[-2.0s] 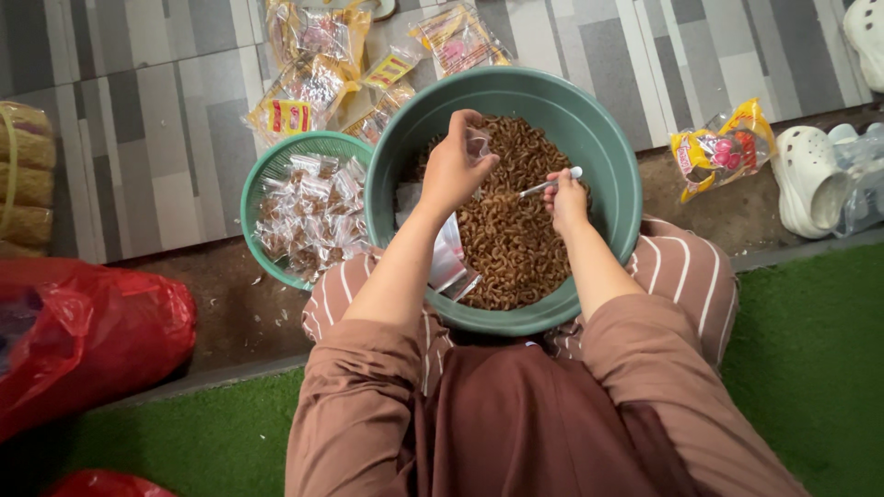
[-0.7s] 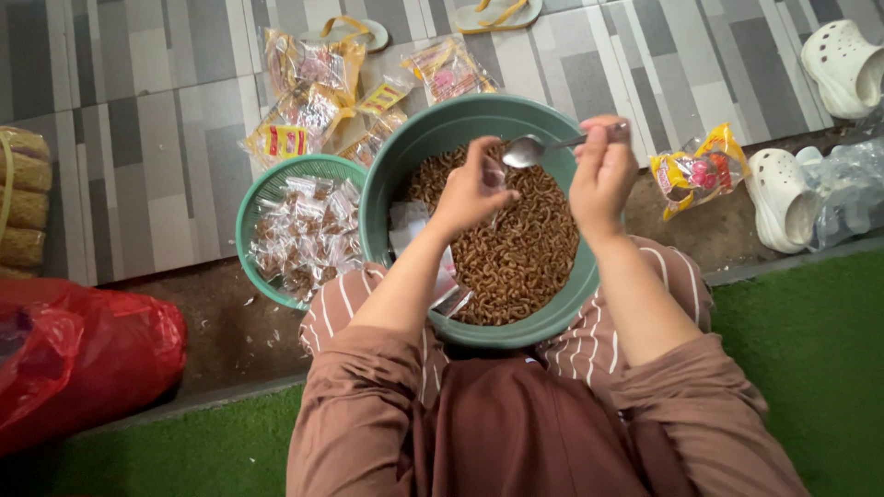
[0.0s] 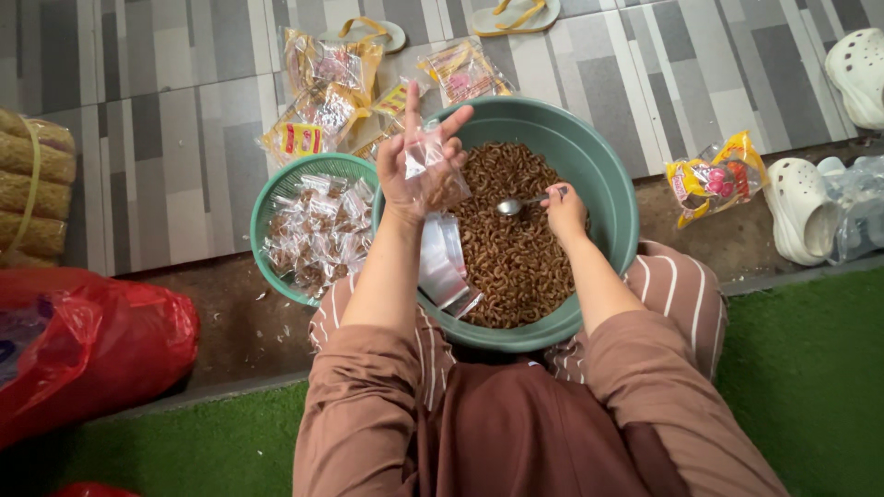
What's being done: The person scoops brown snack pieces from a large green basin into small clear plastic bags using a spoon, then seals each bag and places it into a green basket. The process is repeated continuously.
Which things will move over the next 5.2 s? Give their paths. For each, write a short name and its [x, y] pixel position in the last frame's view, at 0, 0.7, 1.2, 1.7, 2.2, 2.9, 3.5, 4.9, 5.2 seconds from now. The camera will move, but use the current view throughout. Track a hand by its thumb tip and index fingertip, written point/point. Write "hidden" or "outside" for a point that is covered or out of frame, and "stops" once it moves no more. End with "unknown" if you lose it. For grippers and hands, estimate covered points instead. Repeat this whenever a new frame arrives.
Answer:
metal spoon: [532, 200] [543, 191] [536, 200] [544, 203] [542, 178] [582, 143] hidden hidden hidden
small clear plastic bag: [432, 168] [448, 173] [450, 168] [453, 172] [456, 167] [494, 172] [486, 167] [525, 184] [512, 189]
left hand: [399, 135]/[415, 78] [444, 130]/[437, 83] [450, 135]/[441, 85] [457, 138]/[445, 88] [479, 154]/[457, 96] [516, 198]/[499, 123] [510, 191]/[491, 118] [520, 201]/[529, 196] [502, 175]/[509, 179]
right hand: [552, 188]/[549, 189] [572, 181]/[565, 184] [562, 188]/[558, 189] [575, 189]/[565, 192] [582, 168]/[571, 171] [618, 137]/[609, 139] [579, 207]/[580, 209] [546, 167]/[543, 167] [535, 176]/[535, 171]

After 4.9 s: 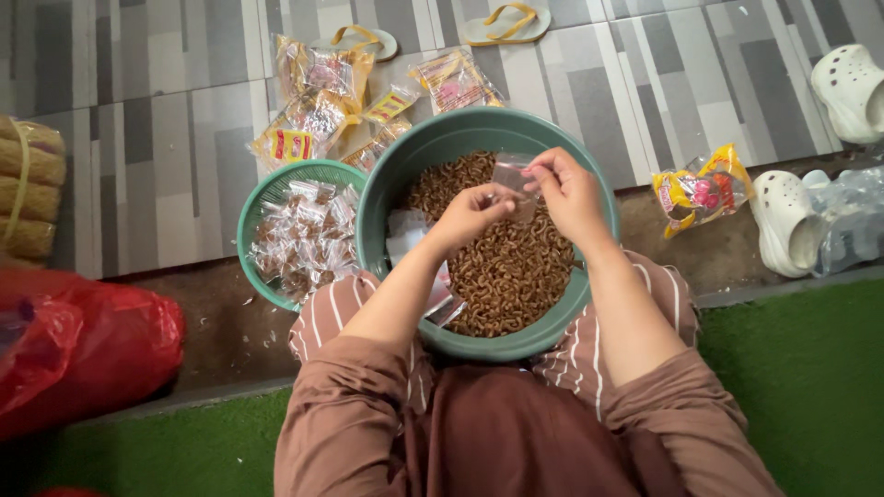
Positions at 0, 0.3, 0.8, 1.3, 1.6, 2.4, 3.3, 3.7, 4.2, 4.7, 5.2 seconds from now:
small clear plastic bag: [514, 186] [501, 192] [500, 192] [497, 202] [490, 192] hidden hidden hidden hidden hidden hidden
small clear plastic bag: hidden hidden hidden hidden hidden hidden hidden hidden hidden [458, 287] [473, 272]
left hand: [509, 204]/[517, 198] [491, 178]/[498, 182] [489, 178]/[488, 180] [497, 190]/[495, 190] [482, 176]/[482, 178] [319, 179]/[315, 179] [342, 296]/[329, 274] [338, 308]/[314, 288] [474, 301]/[467, 283] [459, 265]/[458, 258] [456, 260]/[456, 260]
right hand: [534, 169]/[530, 169] [523, 179]/[523, 174] [515, 181]/[516, 163] [502, 193]/[509, 193] [508, 194]/[518, 195] [701, 260]/[711, 261] [715, 379]/[709, 360] [698, 342]/[740, 312] [529, 341]/[524, 306] [513, 341]/[494, 328] [506, 349]/[492, 330]

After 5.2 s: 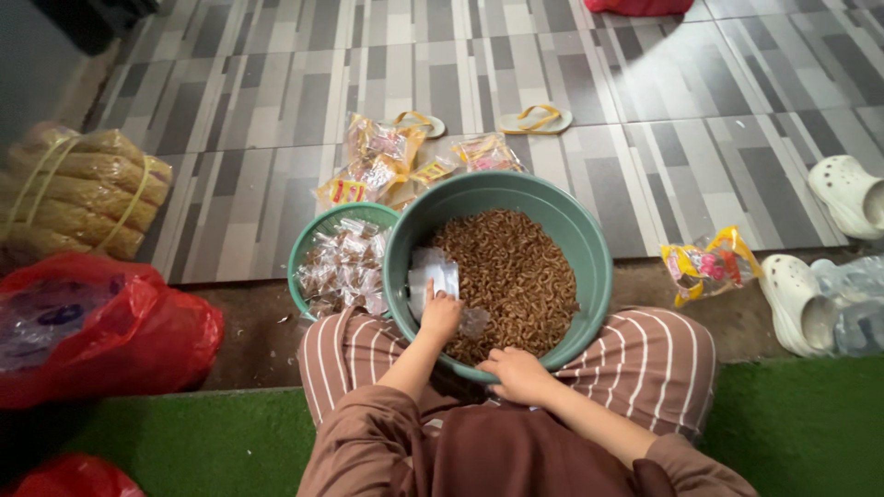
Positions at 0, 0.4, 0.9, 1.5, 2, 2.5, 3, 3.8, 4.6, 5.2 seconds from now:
small clear plastic bag: [472, 322] [499, 325] [488, 313] [493, 325] [493, 323] [493, 314] [496, 321] [457, 316] [455, 304] [460, 303]
left hand: [458, 308]/[458, 309] [485, 322]/[486, 319] [473, 306]/[474, 302] [496, 322]/[492, 331] [489, 320]/[491, 327] [488, 313]/[484, 319] [496, 331]/[495, 303] [462, 296]/[456, 292] [472, 307]/[456, 287] [476, 308]/[460, 287]
right hand: [493, 389]/[482, 370] [502, 315]/[504, 288] [500, 315]/[503, 319] [497, 327]/[499, 325] [492, 326]/[496, 328] [504, 312]/[503, 310] [510, 326]/[501, 314] [570, 299]/[567, 294] [532, 274]/[526, 281] [547, 274]/[535, 282]

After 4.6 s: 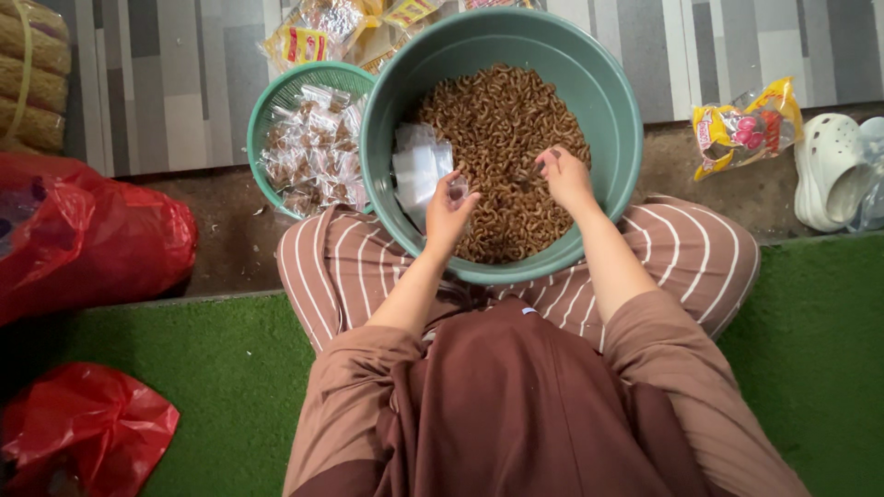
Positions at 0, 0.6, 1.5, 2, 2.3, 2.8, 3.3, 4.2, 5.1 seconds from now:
metal spoon: [539, 168] [540, 172] [534, 170] [531, 171] [539, 166] [533, 181] [526, 186] [524, 178] [525, 172]
small clear plastic bag: [457, 193] [463, 194] [482, 199] [485, 201] [479, 197] [456, 211] [456, 201] [467, 188] [459, 186]
left hand: [477, 197]/[457, 173] [481, 199]/[462, 174] [494, 219]/[479, 178] [496, 220]/[484, 185] [493, 212]/[476, 176] [438, 187]/[449, 138] [461, 180]/[460, 136] [486, 196]/[465, 163] [475, 194]/[457, 164]
right hand: [548, 153]/[541, 160] [565, 148]/[550, 159] [569, 144]/[551, 154] [570, 144]/[553, 155] [585, 140]/[567, 150] [537, 174]/[537, 174] [530, 185]/[529, 182] [530, 155]/[526, 160] [525, 153]/[522, 158]

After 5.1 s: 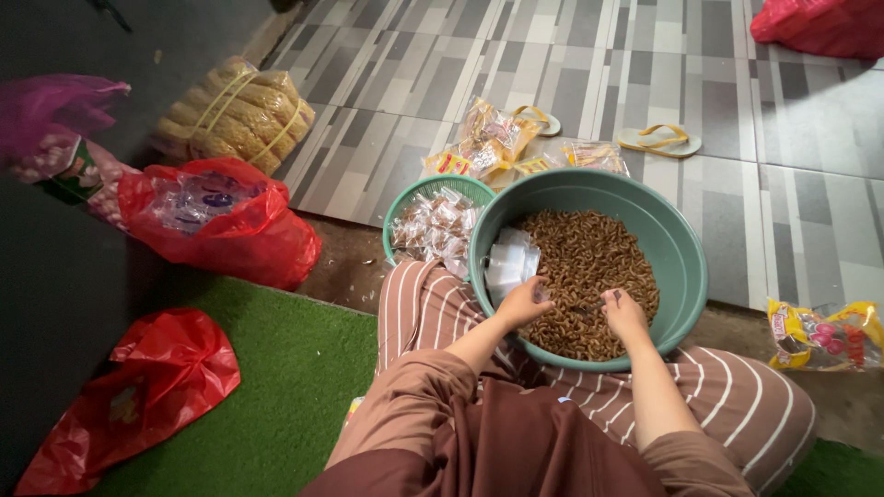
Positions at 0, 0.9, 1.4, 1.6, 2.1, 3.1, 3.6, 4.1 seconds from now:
metal spoon: [602, 304] [609, 300] [627, 293] [628, 296] [603, 291] hidden hidden hidden
small clear plastic bag: [541, 294] [544, 296] [542, 300] [543, 302] [547, 299] [554, 302] [569, 303] [563, 308]
left hand: [554, 304]/[546, 277] [557, 304]/[550, 279] [556, 312]/[548, 284] [555, 313]/[547, 284] [559, 314]/[551, 266] [563, 321]/[557, 267] [557, 319]/[565, 311] [553, 305]/[557, 308]
right hand: [606, 287]/[602, 292] [644, 275]/[625, 284] [676, 289]/[654, 291] [679, 294]/[657, 295] [648, 288]/[631, 291] [560, 314]/[564, 304] [589, 297]/[587, 298] [578, 309]/[580, 304]

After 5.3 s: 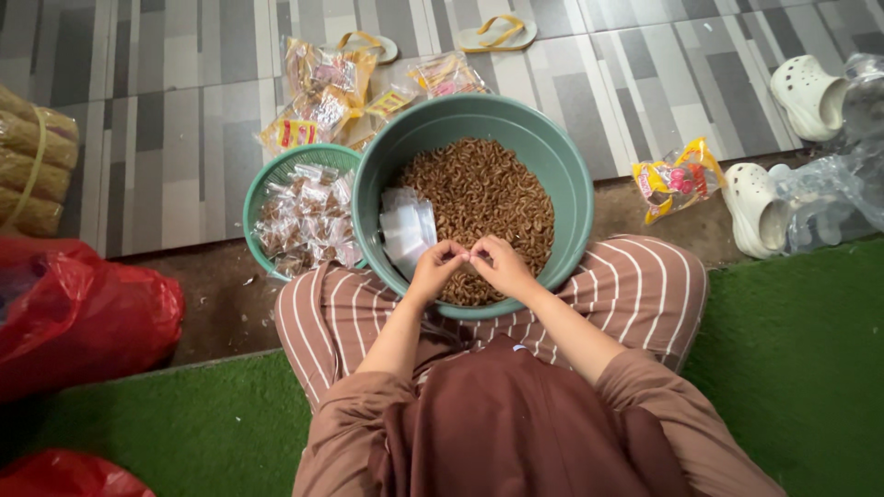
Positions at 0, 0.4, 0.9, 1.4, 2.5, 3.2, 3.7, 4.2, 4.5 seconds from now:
small clear plastic bag: [466, 264] [466, 259] [436, 239] hidden hidden hidden hidden hidden hidden
small clear plastic bag: hidden hidden hidden hidden [479, 243] [458, 241] [469, 217] stops
left hand: [465, 257]/[465, 257] [462, 250]/[462, 251] [420, 227]/[422, 227] [414, 233]/[411, 209] [468, 254]/[469, 255] [457, 249]/[444, 235] [487, 259]/[481, 260] [481, 254]/[479, 264] [479, 256]/[482, 262]

